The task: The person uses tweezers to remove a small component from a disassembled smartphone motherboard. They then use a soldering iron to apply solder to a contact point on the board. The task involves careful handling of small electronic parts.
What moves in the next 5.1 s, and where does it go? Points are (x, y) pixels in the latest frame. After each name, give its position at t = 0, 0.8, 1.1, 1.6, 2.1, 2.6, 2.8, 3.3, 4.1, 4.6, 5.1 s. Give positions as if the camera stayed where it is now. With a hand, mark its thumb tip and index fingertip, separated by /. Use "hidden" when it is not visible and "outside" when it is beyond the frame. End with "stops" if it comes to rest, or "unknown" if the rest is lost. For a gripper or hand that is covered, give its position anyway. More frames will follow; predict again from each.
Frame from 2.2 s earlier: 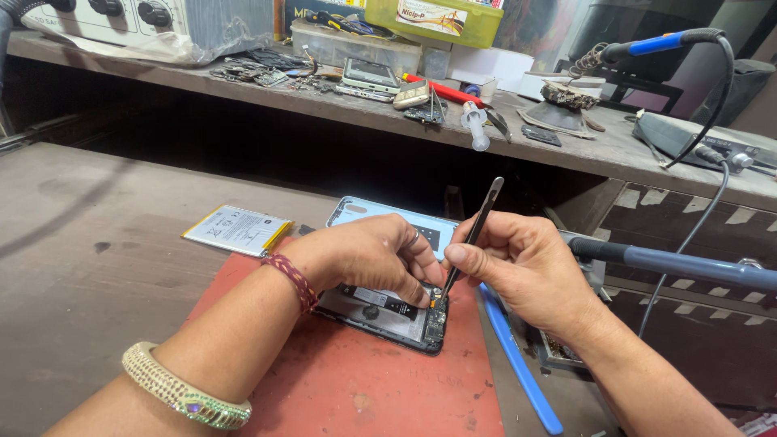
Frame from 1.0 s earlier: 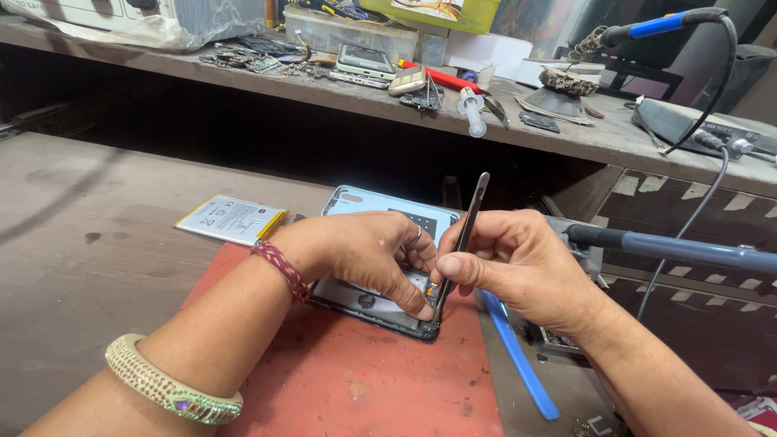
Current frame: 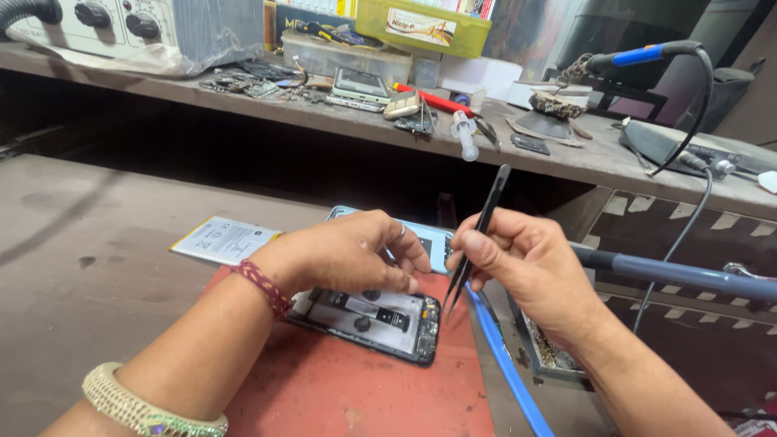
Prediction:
black metal tweezers: (478, 233) (439, 233) (406, 249) (393, 267) (429, 282) stops
blue plastic pry tool: (505, 364) (505, 364) (505, 364) (505, 364) (505, 364) (505, 364) (505, 364) (503, 352) (520, 335) (545, 350) (532, 343)
left hand: (408, 290)/(419, 278) (386, 272)/(385, 264) (369, 251)/(367, 241) (357, 240)/(371, 231) (361, 241)/(379, 240) (367, 260)/(379, 252) (370, 261)/(381, 254) (400, 248)/(431, 248) (425, 259)/(439, 253) (425, 268)/(437, 258) (428, 274)/(439, 264)
right hand: (465, 237)/(455, 244) (423, 248)/(429, 239) (410, 278)/(410, 251) (404, 287)/(396, 259) (414, 277)/(411, 260) (376, 362)/(374, 276) (391, 355)/(390, 281) (464, 302)/(469, 276) (494, 281)/(485, 262) (504, 292)/(508, 298) (505, 288)/(505, 287)

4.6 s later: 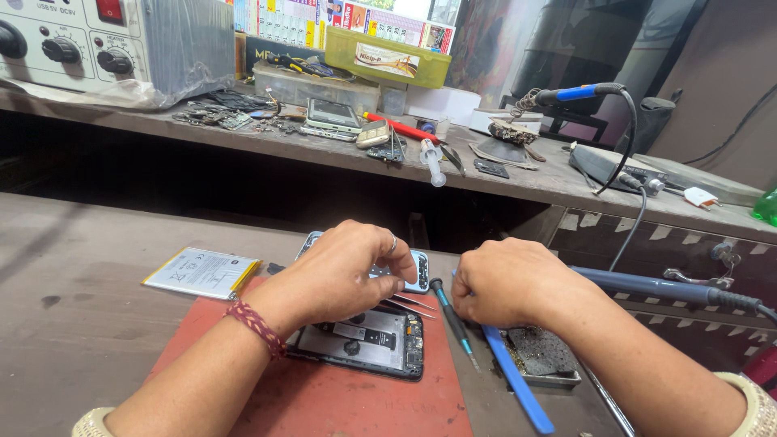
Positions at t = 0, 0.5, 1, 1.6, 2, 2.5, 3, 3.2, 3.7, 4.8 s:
blue plastic pry tool: (506, 361) (493, 354) (481, 337) stops
grey-blue soldering iron: (619, 282) (619, 282) (619, 282) (619, 282) (619, 282) (619, 282) (619, 282) (619, 282) (664, 289) (552, 185)
left hand: (395, 287)/(405, 277) (397, 293)/(407, 283) (394, 292)/(406, 282) (397, 295)/(410, 283) (393, 293)/(411, 288) (424, 289)/(433, 285) (422, 287)/(429, 278) (420, 284)/(425, 276) (418, 281)/(419, 272) (391, 266)/(399, 257)
right hand: (470, 307)/(474, 313) (470, 303)/(471, 302) (467, 284)/(466, 281) (442, 316)/(430, 281) (436, 310)/(440, 276) (469, 307)/(468, 299) (534, 326)/(550, 331) (557, 309)/(583, 295) (572, 284)/(559, 262) (505, 212)/(486, 219)

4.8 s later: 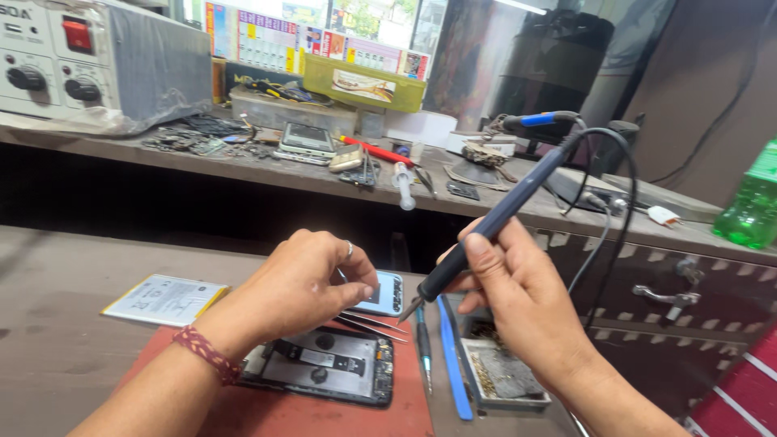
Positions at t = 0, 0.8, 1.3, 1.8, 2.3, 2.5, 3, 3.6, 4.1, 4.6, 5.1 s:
grey-blue soldering iron: (495, 223) (527, 201) (566, 282) (557, 327) (573, 351) (590, 389) (586, 385) (583, 423) (582, 417) (581, 410) (574, 349)
left hand: (368, 290)/(376, 280) (390, 303)/(403, 288) (448, 318)/(464, 285) (465, 334)/(483, 281) (457, 338)/(471, 294) (458, 337)/(468, 298) (454, 340)/(462, 310) (451, 339)/(459, 316) (450, 341)/(460, 316) (454, 346)/(464, 326) (455, 348)/(464, 330)
right hand: (475, 236)/(459, 242) (505, 228)/(512, 233) (525, 303)/(533, 282) (518, 330)/(521, 316) (520, 347)/(540, 333) (532, 367)/(562, 358) (531, 359)/(549, 355) (528, 378)/(526, 369) (525, 370)/(520, 357) (527, 372)/(525, 356) (516, 337)/(520, 325)

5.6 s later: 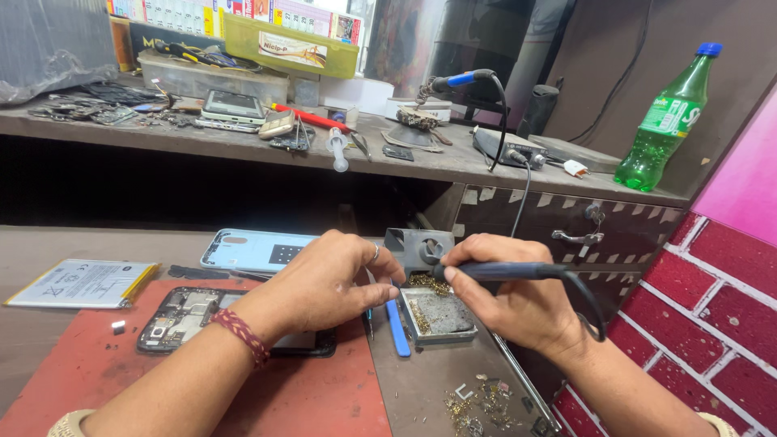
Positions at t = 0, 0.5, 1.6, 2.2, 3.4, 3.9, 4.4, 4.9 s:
grey-blue soldering iron: (495, 271) (496, 256) (508, 198) (497, 195) (367, 169) (365, 170) (376, 126) (394, 81)
left hand: (391, 296)/(400, 277) (389, 286)/(399, 269) (388, 274)/(398, 254) (384, 265)/(393, 249) (272, 237)/(268, 237) (280, 217)/(276, 219) (273, 202)/(276, 202) (221, 97)/(222, 97)
right hand: (448, 275)/(449, 265) (444, 260)/(455, 225) (463, 207)/(478, 193) (468, 190)/(462, 197) (325, 196)/(340, 181) (330, 205)/(345, 179) (343, 146)/(348, 146) (363, 88)/(365, 93)

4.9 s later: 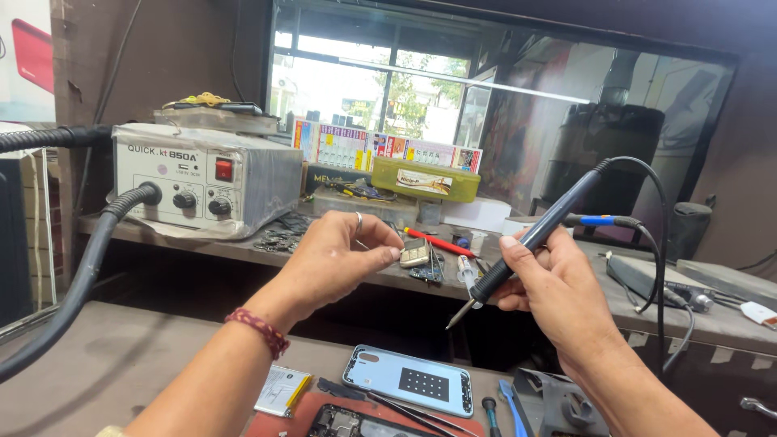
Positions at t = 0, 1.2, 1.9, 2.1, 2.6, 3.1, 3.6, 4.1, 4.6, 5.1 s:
grey-blue soldering iron: (537, 234) (551, 192) (636, 197) (666, 203) (652, 208) (642, 215) (643, 215) (648, 252) (579, 312) (533, 328)
small white solder wire spool: (477, 242) (477, 242) (477, 242) (477, 242) (477, 242) (483, 238) (490, 234) (499, 229) (432, 333) (393, 351)
left hand: (397, 253)/(395, 250) (366, 202)/(370, 201) (472, 243)/(474, 244) (499, 251)/(497, 252) (491, 240)/(491, 227) (505, 237)/(509, 222) (488, 240)/(509, 232) (504, 228)/(516, 202) (437, 330)/(455, 308) (399, 380)/(415, 342)
right hand: (508, 241)/(508, 242) (523, 197)/(519, 205) (600, 197)/(603, 206) (630, 206)/(631, 214) (614, 212)/(614, 217) (610, 218)/(611, 221) (605, 219)/(604, 218) (607, 257)/(604, 254) (544, 311)/(542, 316) (499, 341)/(495, 336)

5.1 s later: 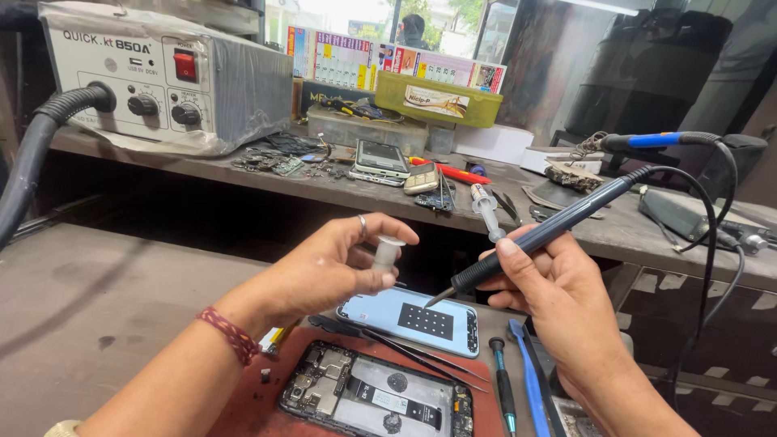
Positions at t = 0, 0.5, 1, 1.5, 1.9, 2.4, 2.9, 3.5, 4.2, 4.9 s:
grey-blue soldering iron: (546, 231) (530, 238) (522, 250) (517, 253) stops
small white solder wire spool: (386, 256) (391, 278) (393, 287) (395, 292) stops
left hand: (392, 284)/(411, 248) (396, 309)/(421, 272) (393, 319)/(420, 282) (395, 323)/(424, 288) stops
right hand: (507, 244)/(501, 241) (496, 252)/(491, 253) (490, 258)/(487, 263) stops

